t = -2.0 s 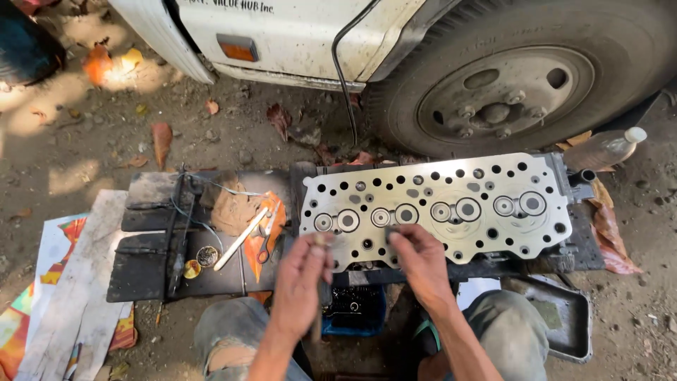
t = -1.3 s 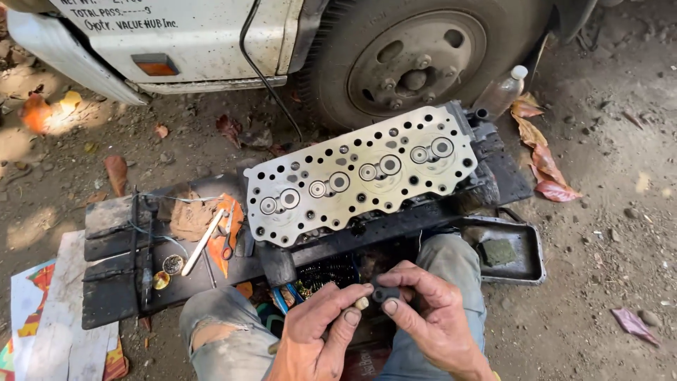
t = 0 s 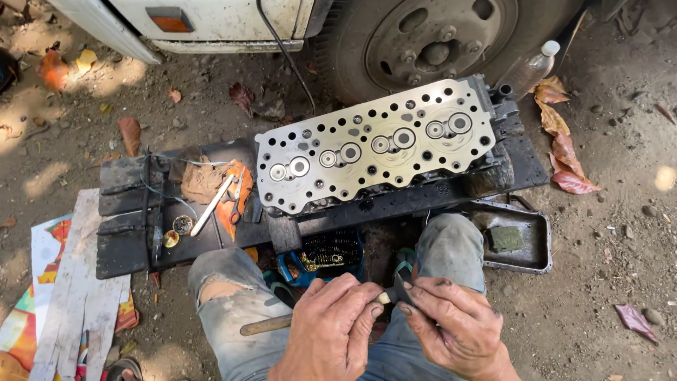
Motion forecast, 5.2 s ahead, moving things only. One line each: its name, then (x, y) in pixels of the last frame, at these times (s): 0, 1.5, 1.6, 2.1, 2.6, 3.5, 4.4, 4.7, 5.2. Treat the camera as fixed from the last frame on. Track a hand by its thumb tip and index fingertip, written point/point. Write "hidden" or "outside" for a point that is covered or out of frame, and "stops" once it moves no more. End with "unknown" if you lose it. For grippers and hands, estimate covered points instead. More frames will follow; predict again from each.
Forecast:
brown wooden lapping stick: (312, 314) (319, 322) (318, 322) (311, 318) (309, 260) (307, 192) (310, 218) (311, 229) (316, 275)
dark rubber suction cup: (400, 291) (376, 285) (377, 282) (360, 280) (349, 241) (365, 174) (346, 157) (373, 220) (384, 260)
left hand: (378, 307)/(381, 294) (365, 301)/(376, 285) (365, 299)/(376, 283) (357, 300)/(358, 271) (340, 261)/(344, 247) (352, 183)/(355, 179) (334, 169)/(340, 163) (354, 226)/(360, 202) (363, 274)/(373, 243)
right hand: (404, 305)/(410, 291) (386, 297)/(384, 283) (389, 295)/(387, 283) (369, 296)/(368, 284) (395, 277)/(389, 271) (384, 242)/(379, 237) (386, 223)/(384, 220) (378, 219)/(373, 215) (379, 269)/(369, 258)

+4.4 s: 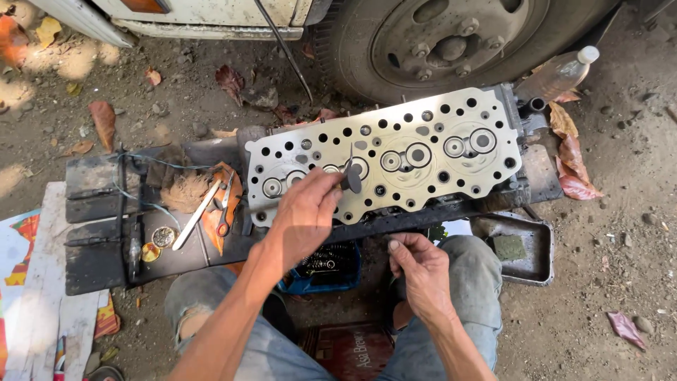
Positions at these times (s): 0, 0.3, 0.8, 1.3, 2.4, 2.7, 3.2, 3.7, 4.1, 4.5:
brown wooden lapping stick: (307, 258) (309, 280) (314, 340) (321, 345) (322, 333) (309, 328) (296, 314) (312, 358) (317, 353) (313, 350)
dark rubber suction cup: (351, 177) (382, 259) (395, 317) (400, 323) (392, 316) (387, 314) (375, 306) (384, 326) (390, 340) (372, 317)
left hand: (337, 192)/(344, 184) (361, 275)/(369, 248) (370, 338)/(384, 304) (377, 342)/(383, 314) (376, 336)/(382, 318) (371, 325)/(371, 302) (362, 313)/(364, 305) (372, 375)/(377, 368) (365, 359)/(371, 343) (358, 335)/(364, 318)
right hand: (394, 246)/(391, 241) (387, 251)/(381, 245) (388, 323)/(376, 303) (391, 323)/(382, 307) (391, 319)/(386, 305) (391, 325)/(387, 315) outside/(395, 377) (374, 313)/(387, 327) (391, 328)/(395, 343) (371, 336)/(365, 315)

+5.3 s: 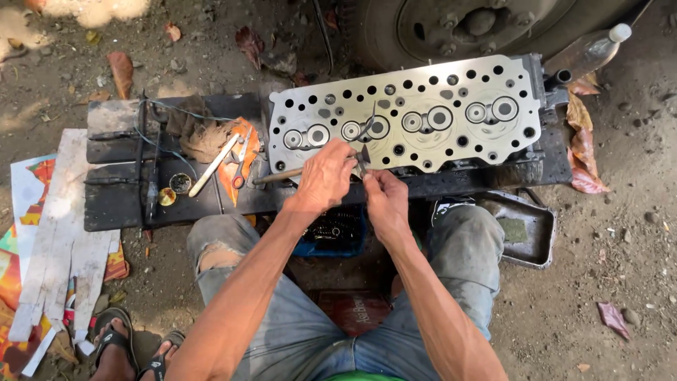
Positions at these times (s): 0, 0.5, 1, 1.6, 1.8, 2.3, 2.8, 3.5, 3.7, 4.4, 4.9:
brown wooden lapping stick: (301, 171) (303, 170) (301, 173) (301, 199) (301, 218) (310, 210) (314, 196) (304, 192) (304, 209) (318, 231) (326, 224)
dark rubber suction cup: (363, 158) (360, 154) (359, 156) (369, 199) (373, 217) (370, 192) (368, 175) (367, 182) (370, 189) (383, 217) (389, 201)
black rubber tie strip: (361, 169) (362, 170) (362, 175) (364, 184) (364, 184) (363, 186) (362, 187) (373, 208) hidden hidden hidden
left hand: (354, 161)/(354, 153) (352, 160)/(352, 152) (351, 162)/(351, 156) (361, 201)/(344, 209) (359, 219)/(359, 220) (362, 197)/(362, 189) (358, 182)/(360, 176) (357, 186)/(358, 186) (368, 213)/(365, 217) (370, 221)/(372, 224) (377, 208)/(377, 207)
right hand: (367, 176)/(360, 180) (370, 186)/(363, 187) (371, 193)/(366, 197) (365, 163)/(373, 176) (364, 195)/(371, 204) (371, 208)/(363, 189) (362, 192)/(357, 200) (387, 231)/(386, 248) (375, 188)/(385, 203) (375, 218)/(375, 231) (381, 218)/(376, 216)

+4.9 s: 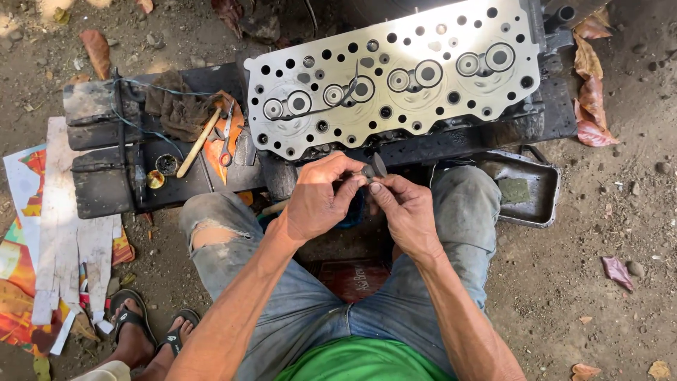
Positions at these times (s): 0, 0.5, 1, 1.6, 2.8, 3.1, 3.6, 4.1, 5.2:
brown wooden lapping stick: (311, 196) (297, 175) (293, 231) (312, 233) (304, 231) (299, 228) (294, 236) hidden hidden
dark rubber suction cup: (377, 167) (366, 157) (380, 230) (376, 211) (362, 205) (368, 209) hidden hidden (364, 57)
black rubber tie strip: hidden (365, 184) (369, 217) hidden (371, 228) (372, 229) hidden hidden (350, 57)
left hand: (364, 176)/(364, 174) (353, 164)/(352, 160) (360, 233)/(357, 231) (363, 223)/(364, 215) (347, 214)/(349, 214) (354, 218)/(355, 216) (355, 236)/(350, 240) (353, 145)/(360, 145) (337, 70)/(339, 53)
right hand: (372, 186)/(367, 184) (374, 207)/(378, 229) (366, 198)/(384, 214) (372, 233)/(370, 206) (389, 238)/(393, 261) (388, 243)/(390, 263) (356, 214)/(373, 219) (362, 141)/(369, 154) (364, 69)/(362, 55)

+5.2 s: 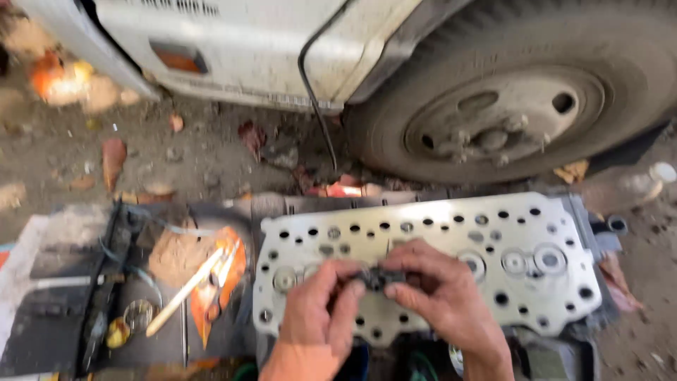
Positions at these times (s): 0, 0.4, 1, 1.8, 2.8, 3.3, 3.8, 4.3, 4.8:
brown wooden lapping stick: hidden (306, 318) (315, 308) (328, 302) (313, 306) (327, 308) (353, 324) (279, 300) outside
dark rubber suction cup: (387, 278) (398, 272) (421, 270) (420, 267) (411, 259) (406, 264) (385, 282) (334, 293) hidden
black rubber tie strip: (370, 278) (375, 277) (381, 275) (385, 275) (384, 280) (393, 298) (388, 292) (382, 286) (376, 280)
left hand: (354, 295)/(358, 274) (359, 283)/(367, 268) (385, 286)/(374, 251) (370, 300)/(385, 231) (367, 295)/(375, 231) (372, 283)/(372, 264) (371, 311)/(373, 303) (293, 299)/(302, 269) (14, 345)/(32, 342)
right hand: (387, 296)/(385, 276) (404, 287)/(402, 260) (423, 289)/(424, 264) (428, 276)/(419, 261) (412, 284)/(409, 254) (412, 280)/(411, 258) (405, 307)/(399, 288) (340, 311)/(342, 285) (162, 317)/(176, 314)

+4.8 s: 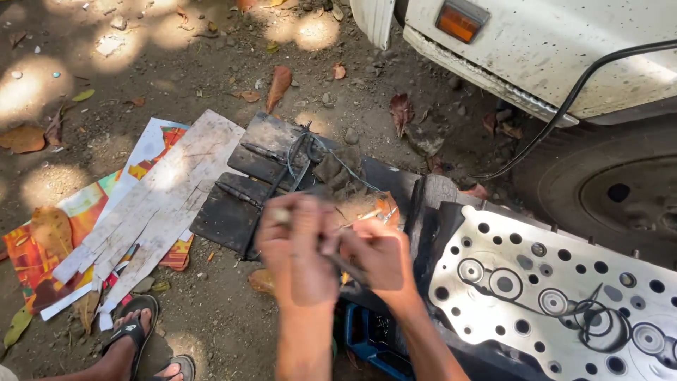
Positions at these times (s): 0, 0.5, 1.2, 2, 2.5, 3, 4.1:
brown wooden lapping stick: (323, 250) (256, 251) (319, 253) (360, 256) (452, 297) (489, 311) (502, 315)
dark rubber suction cup: hidden hidden (321, 195) (375, 199) (481, 234) (525, 275) (532, 281)
small scissors: (365, 239) (365, 239) (382, 234) (457, 264) (540, 298) (556, 317) (537, 335)
left hand: (306, 197)/(308, 201) (205, 201)/(216, 206) (307, 200)/(308, 208) (362, 194)/(364, 210) (473, 228)/(465, 246) (523, 270)/(508, 287) (528, 281)/(516, 287)
right hand: (340, 235)/(345, 238) (257, 227)/(258, 221) (360, 246)/(373, 253) (448, 293)/(448, 280) (539, 304)/(525, 291) (549, 331)/(548, 310) (527, 318)/(506, 316)

